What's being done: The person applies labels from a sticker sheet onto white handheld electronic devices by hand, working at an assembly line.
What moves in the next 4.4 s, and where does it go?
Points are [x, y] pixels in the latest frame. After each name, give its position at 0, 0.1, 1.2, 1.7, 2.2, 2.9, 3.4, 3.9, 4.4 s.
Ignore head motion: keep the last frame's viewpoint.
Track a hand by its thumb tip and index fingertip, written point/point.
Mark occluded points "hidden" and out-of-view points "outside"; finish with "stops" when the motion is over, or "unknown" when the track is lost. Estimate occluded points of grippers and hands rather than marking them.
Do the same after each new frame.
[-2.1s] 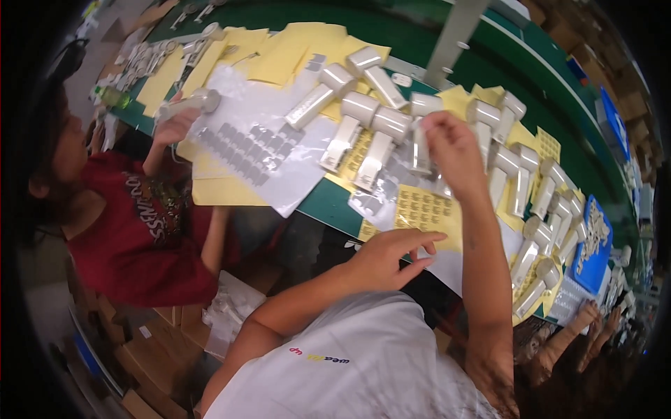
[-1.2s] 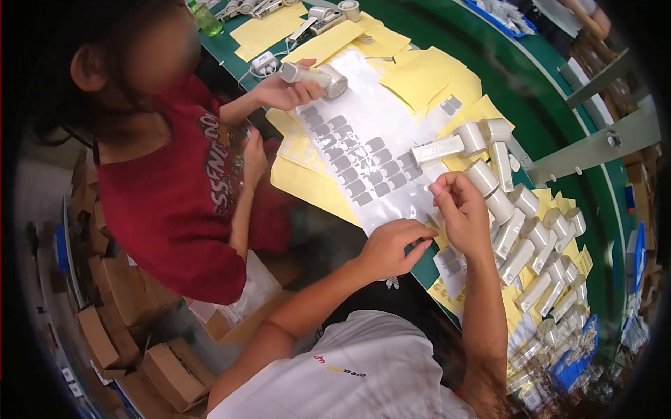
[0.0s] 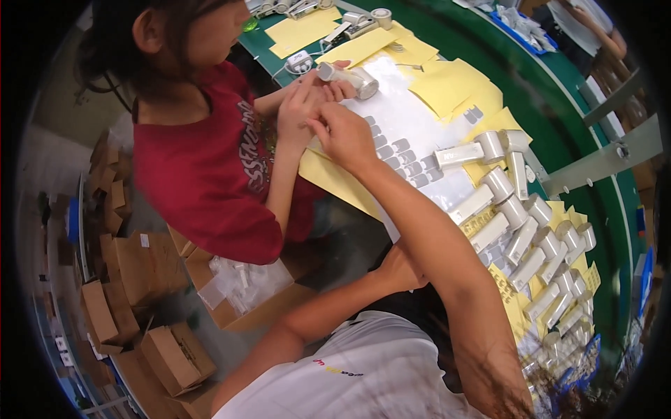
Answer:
left hand: [436, 264]/[443, 240] [435, 266]/[441, 242] [397, 218]/[399, 217] [396, 211]/[398, 187] [466, 299]/[474, 296] [477, 328]/[489, 325] [516, 360]/[537, 347] [509, 355]/[519, 350] [483, 298]/[495, 293]
right hand: [307, 124]/[317, 120] [303, 126]/[313, 123] [417, 235]/[424, 234] [409, 265]/[414, 264] [495, 350]/[496, 352] [511, 357]/[520, 359] [526, 349]/[542, 344] [507, 369]/[521, 365] [513, 326]/[526, 318]

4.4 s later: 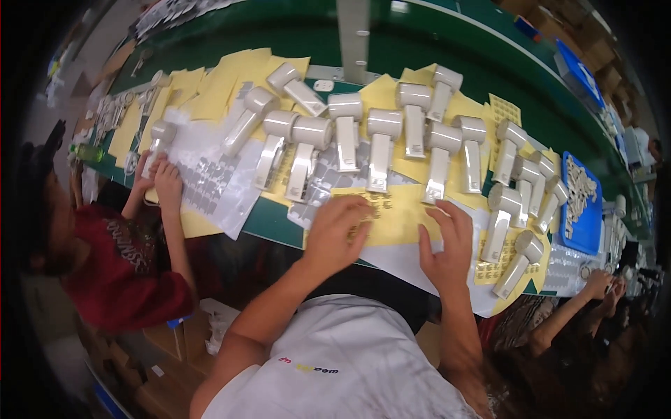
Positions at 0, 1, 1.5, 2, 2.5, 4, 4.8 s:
white handheld fan: [346, 129] [346, 129] [346, 129] [346, 129] [321, 105] [342, 235] hidden
white sheet of gray labels: [330, 183] [330, 183] [316, 192] [322, 178] stops
small gray label: hidden hidden [326, 208] [367, 226] [397, 224] [343, 239] [346, 242]
left hand: [366, 225]/[371, 212] [317, 234]/[306, 212] [321, 236]/[309, 214] [337, 189]/[346, 177] [306, 106]/[283, 70] [373, 280]/[356, 224] unknown
right hand: [429, 226]/[434, 209] [331, 220]/[329, 205] [328, 215]/[333, 206] [372, 228]/[379, 223] [403, 222]/[412, 217] [350, 239]/[357, 228] [352, 243]/[360, 230]

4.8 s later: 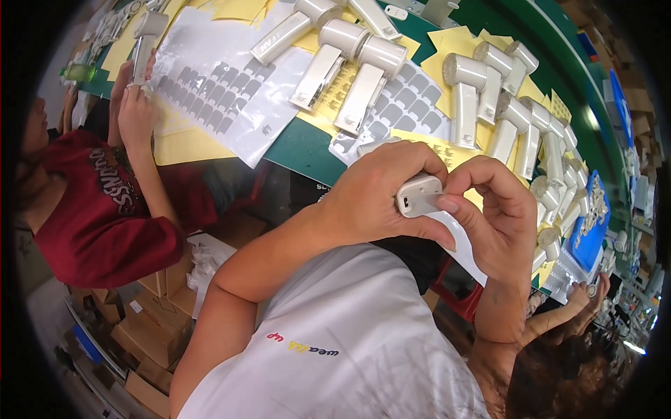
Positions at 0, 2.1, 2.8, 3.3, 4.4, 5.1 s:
small gray label: [428, 200] [427, 206] [427, 209] [427, 206] [426, 208] [418, 188]
right hand: [436, 203]/[448, 189] [437, 207]/[452, 200] [437, 211]/[450, 203] [436, 205]/[448, 197] [434, 212]/[451, 206] [408, 219]/[425, 165]

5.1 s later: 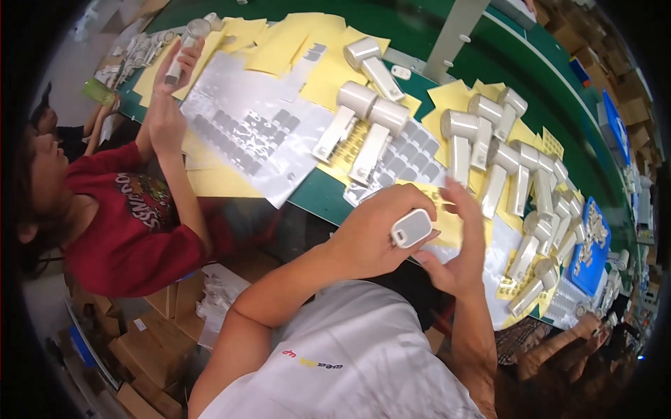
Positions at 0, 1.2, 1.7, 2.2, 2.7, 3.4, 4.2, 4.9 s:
white handheld fan: [410, 226] [280, 81] stops
white handheld fan: [459, 144] [367, 156] [346, 178] [386, 212] [392, 213] [404, 189] [429, 221] [429, 221]
yellow sheet of small stickers: [446, 215] [446, 215] [453, 237] [445, 248] stops
small gray label: hidden hidden hidden hidden [423, 168] [464, 179] [435, 219] [433, 221]
left hand: [425, 240]/[425, 214] [418, 171]/[412, 128] [392, 180]/[382, 143] [420, 232]/[412, 180] [422, 224]/[424, 195] [428, 224]/[430, 176] [451, 260]/[441, 204] [452, 263]/[439, 207]
right hand: [408, 253]/[421, 207] [438, 243]/[443, 231] [436, 228]/[441, 220] [429, 173]/[436, 165] [425, 171]/[432, 166] [474, 183]/[478, 183] [445, 223]/[449, 211] [443, 225]/[447, 215]

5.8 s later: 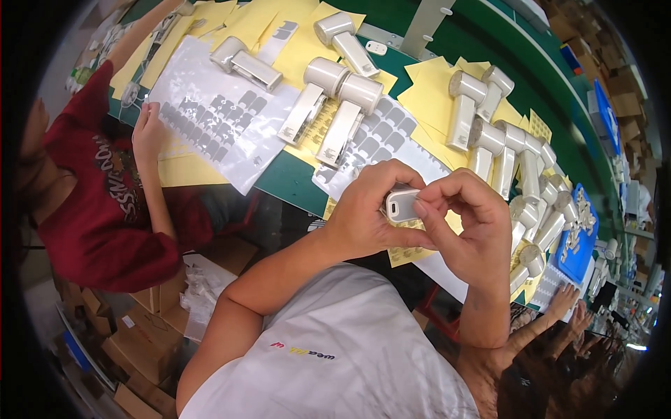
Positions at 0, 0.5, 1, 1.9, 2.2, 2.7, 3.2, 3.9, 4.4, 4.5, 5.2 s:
white handheld fan: [404, 205] [402, 206] [405, 207] [390, 215] [322, 123] [206, 71] [214, 79] stops
white handheld fan: [483, 150] [483, 150] [483, 150] [483, 150] [483, 150] [483, 150] [483, 150] [512, 162] [471, 193] [348, 151] [332, 205]
small gray label: [408, 205] [406, 206] [408, 206] [393, 214] hidden hidden hidden hidden hidden hidden hidden
left hand: [432, 247]/[416, 190] [429, 245]/[414, 190] [416, 265]/[415, 187] [411, 255]/[401, 196] [322, 99]/[360, 106] [259, 78]/[263, 58] [389, 236]/[411, 227] [383, 194]/[392, 174] [432, 208]/[456, 149] [362, 165]/[361, 138] [324, 216]/[337, 171]
right hand: [419, 209]/[425, 199] [421, 203]/[426, 198] [418, 197]/[427, 175] [433, 176]/[384, 160] [440, 185]/[423, 175] [398, 205]/[403, 195] [452, 164]/[472, 134] [482, 183]/[511, 171] [441, 215]/[473, 180] [456, 187]/[479, 164] [359, 164]/[364, 162]

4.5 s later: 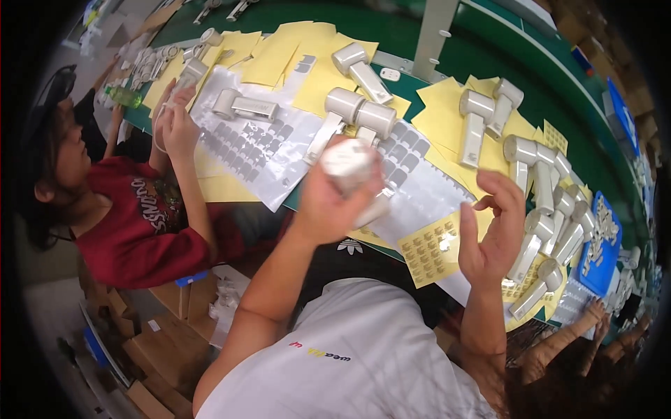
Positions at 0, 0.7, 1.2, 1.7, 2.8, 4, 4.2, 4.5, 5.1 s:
white handheld fan: [352, 173] [347, 220] [325, 218] [353, 233] [375, 236] [344, 224] [382, 224] [401, 204] [403, 196]
small gray label: hidden hidden hidden hidden hidden [435, 161] [443, 166] [438, 159] [442, 219]
left hand: [376, 184]/[375, 160] [348, 232]/[360, 190] [330, 224]/[348, 183] [356, 240]/[372, 190] [413, 233]/[426, 208] [407, 233]/[410, 203] [421, 221]/[427, 194] [411, 219]/[418, 190] [415, 232]/[413, 186]
right hand: [463, 202]/[482, 179] [382, 184]/[387, 182] [366, 175]/[370, 168] [396, 187]/[401, 182] [446, 155]/[439, 157] [447, 159]/[440, 159] [450, 165]/[444, 164] [448, 162]/[444, 160] [452, 219]/[453, 212]

